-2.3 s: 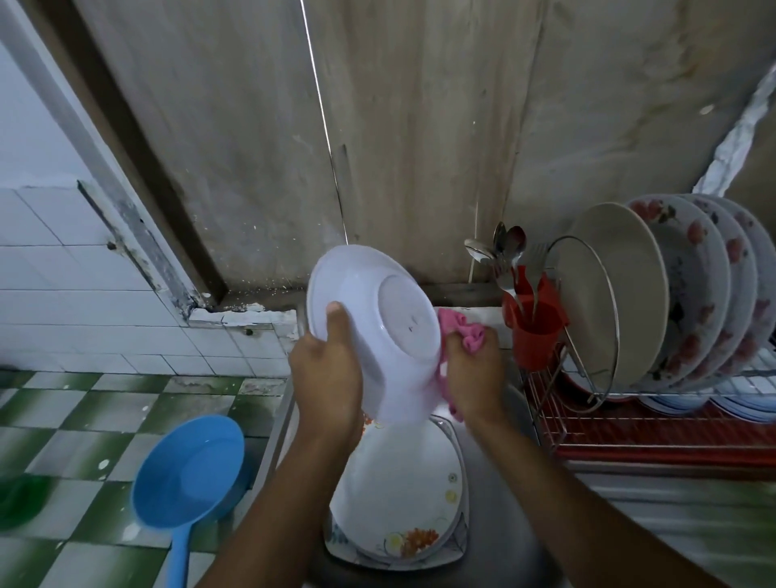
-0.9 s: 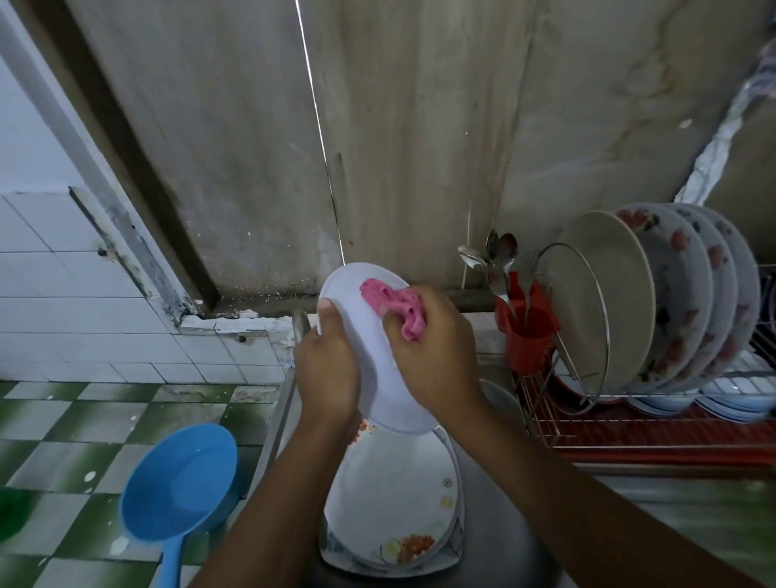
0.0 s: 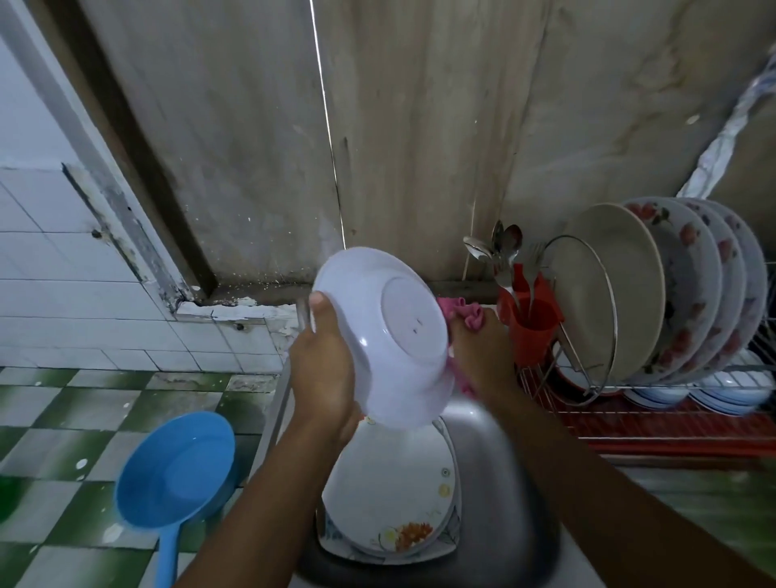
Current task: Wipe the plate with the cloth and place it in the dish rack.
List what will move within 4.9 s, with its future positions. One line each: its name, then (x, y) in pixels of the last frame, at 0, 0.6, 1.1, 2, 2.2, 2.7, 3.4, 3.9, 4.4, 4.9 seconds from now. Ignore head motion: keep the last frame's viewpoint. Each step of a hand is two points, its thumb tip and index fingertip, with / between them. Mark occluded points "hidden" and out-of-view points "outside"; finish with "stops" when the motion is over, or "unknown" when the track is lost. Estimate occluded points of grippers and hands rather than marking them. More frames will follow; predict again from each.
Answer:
pink cloth: (460, 321) (366, 332) (696, 107) outside (762, 258) (715, 280) outside (474, 358) (461, 421) (473, 437)
white deep plate with red flowers: (386, 337) (390, 295) (691, 173) outside outside outside (765, 332) stops
left hand: (310, 289)/(328, 306) (332, 264)/(383, 279) (524, 88)/(538, 110) outside outside/(740, 222) outside/(737, 217) outside (526, 436)/(522, 411) (388, 435)/(396, 442) (362, 492)/(308, 482)
right hand: (452, 306)/(454, 326) (362, 331)/(358, 303) (680, 112)/(699, 120) outside/(772, 210) (767, 230)/(740, 229) (708, 261)/(683, 262) outside (479, 352)/(472, 372) (453, 395)/(448, 395) (459, 413)/(460, 412)

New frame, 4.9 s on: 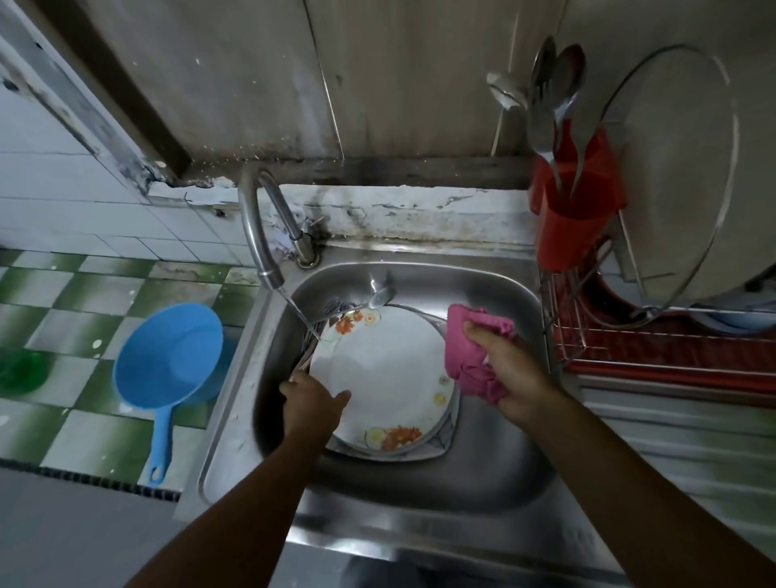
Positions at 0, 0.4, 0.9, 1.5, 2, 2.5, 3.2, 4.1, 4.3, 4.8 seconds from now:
pink cloth: (474, 352) (481, 356) (479, 357) (492, 288) (501, 294) (488, 285) (409, 198) (367, 249) (433, 259) (475, 210)
white plate with orange flowers: (383, 379) (384, 381) (376, 385) (397, 261) (417, 308) (422, 308) (420, 300) (374, 207) (382, 227) (398, 277)
left hand: (351, 394)/(298, 379) (348, 404)/(298, 393) (333, 395)/(331, 390) (359, 240)/(373, 233) (397, 286)/(420, 301) (397, 280)/(411, 238) (360, 219)/(398, 201) (295, 181)/(350, 179) (297, 200)/(326, 182) (322, 228)/(367, 221)
right hand: (460, 324)/(464, 322) (468, 331)/(467, 332) (464, 332)/(462, 330) (481, 260)/(483, 254) (495, 268)/(495, 265) (493, 265)/(491, 264) (402, 205)/(402, 185) (337, 247)/(338, 250) (426, 273)/(432, 259) (473, 218)/(478, 214)

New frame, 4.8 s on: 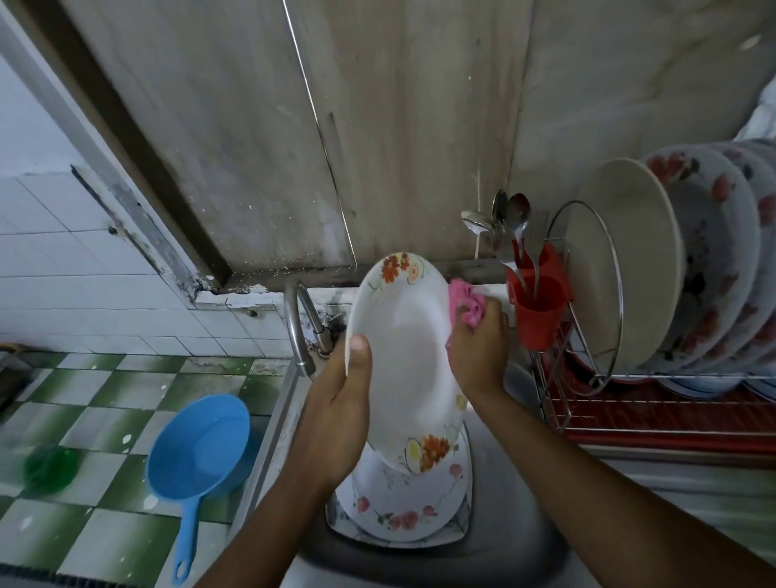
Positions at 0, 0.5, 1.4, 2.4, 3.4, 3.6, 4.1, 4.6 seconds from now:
pink cloth: (464, 306) (387, 297) (385, 321) (454, 322) (396, 291) (384, 354) (492, 305) (414, 312)
white plate with orange flowers: (406, 361) (419, 377) (406, 342) (398, 359) (410, 342) (353, 295) (371, 273) (394, 268)
left hand: (357, 331)/(384, 323) (368, 334)/(398, 329) (358, 308)/(389, 312) (351, 343)/(375, 328) (362, 316)/(392, 319) (286, 291)/(315, 283) (264, 278)/(274, 277) (393, 224)/(423, 271)
right hand: (463, 311)/(467, 308) (383, 306)/(385, 290) (372, 325)/(372, 321) (454, 334)/(458, 326) (385, 291)/(388, 294) (375, 362)/(381, 346) (454, 267)/(451, 253) (406, 328)/(417, 299)

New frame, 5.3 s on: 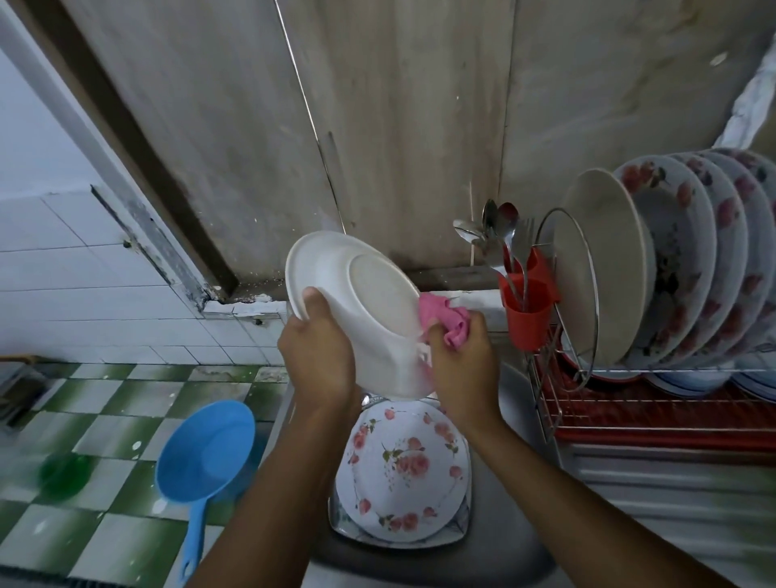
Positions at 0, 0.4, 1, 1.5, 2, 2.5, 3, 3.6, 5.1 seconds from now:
pink cloth: (443, 320) (453, 338) (385, 289) (438, 308) (391, 281) (416, 345) (325, 294) (433, 272) outside
white plate with orange flowers: (361, 315) (371, 333) (400, 395) (396, 365) (391, 352) (345, 320) (356, 428) (328, 317) outside
left hand: (305, 283)/(322, 300) (325, 302)/(343, 321) (329, 319)/(382, 349) (330, 304)/(369, 338) (330, 299)/(367, 329) (264, 300)/(297, 313) (267, 330)/(326, 356) (217, 265)/(268, 280) outside
right hand: (430, 323)/(437, 324) (448, 326)/(452, 330) (382, 295)/(391, 300) (435, 311)/(444, 318) (385, 284)/(395, 291) (408, 350)/(419, 353) (319, 300)/(332, 299) (431, 272)/(433, 282) outside

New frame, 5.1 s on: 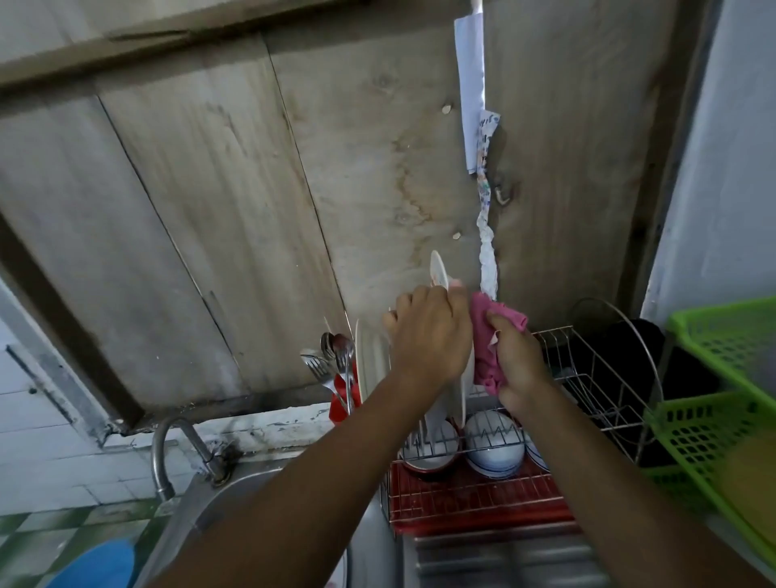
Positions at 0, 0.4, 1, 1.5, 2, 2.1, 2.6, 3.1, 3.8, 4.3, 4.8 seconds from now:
pink cloth: (491, 337) (490, 353) (483, 355) (497, 276) (260, 400) (231, 437) (288, 521) (328, 527) (332, 547) (330, 554) (327, 553)
white plate with orange flowers: (453, 339) (459, 346) (450, 347) (463, 362) (463, 362) (463, 362) (463, 362) hidden hidden hidden hidden
white plate with pink roses: outside outside outside outside outside outside outside (274, 587) outside outside (258, 587)
left hand: (453, 281)/(454, 312) (457, 316)/(453, 329) (452, 331)/(445, 339) (435, 300)/(424, 289) (257, 451)/(265, 409) (230, 486)/(242, 448) (267, 543)/(267, 532) outside outside outside outside
right hand: (486, 314)/(474, 321) (480, 334)/(466, 335) (468, 343)/(458, 349) (503, 247)/(482, 263) (248, 385)/(238, 401) (226, 423)/(214, 443) (273, 497)/(274, 504) (316, 502)/(320, 502) (321, 522)/(324, 525) (317, 529)/(322, 531) (319, 530)/(316, 539)

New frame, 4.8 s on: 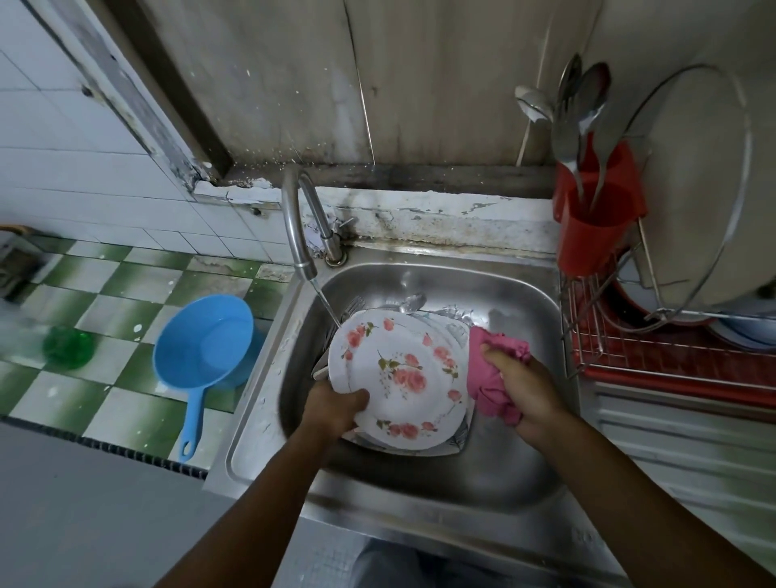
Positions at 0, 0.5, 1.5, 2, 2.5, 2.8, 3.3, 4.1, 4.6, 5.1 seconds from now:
pink cloth: (493, 373) (492, 315) (480, 257) (451, 174) (412, 267) (477, 163) (463, 221) (391, 178) (402, 169) (468, 151)
white plate with pink roses: (398, 378) (416, 277) (420, 280) (425, 279) (413, 209) (438, 264) (406, 209) (415, 245) (423, 236) (400, 232)
left hand: (366, 399)/(352, 382) (387, 264)/(403, 254) (403, 241)/(410, 190) (400, 201)/(430, 168) (358, 174)/(379, 149) (391, 199)/(428, 190) (337, 161)/(380, 150) (366, 162)/(408, 170) (367, 167)/(410, 192) (338, 171)/(383, 179)
right hand: (485, 348)/(476, 355) (488, 287)/(477, 286) (483, 223)/(479, 225) (444, 163)/(434, 169) (392, 263)/(390, 252) (469, 160)/(470, 167) (454, 231)/(456, 231) (377, 181)/(370, 184) (393, 166)/(395, 175) (463, 155)/(461, 162)

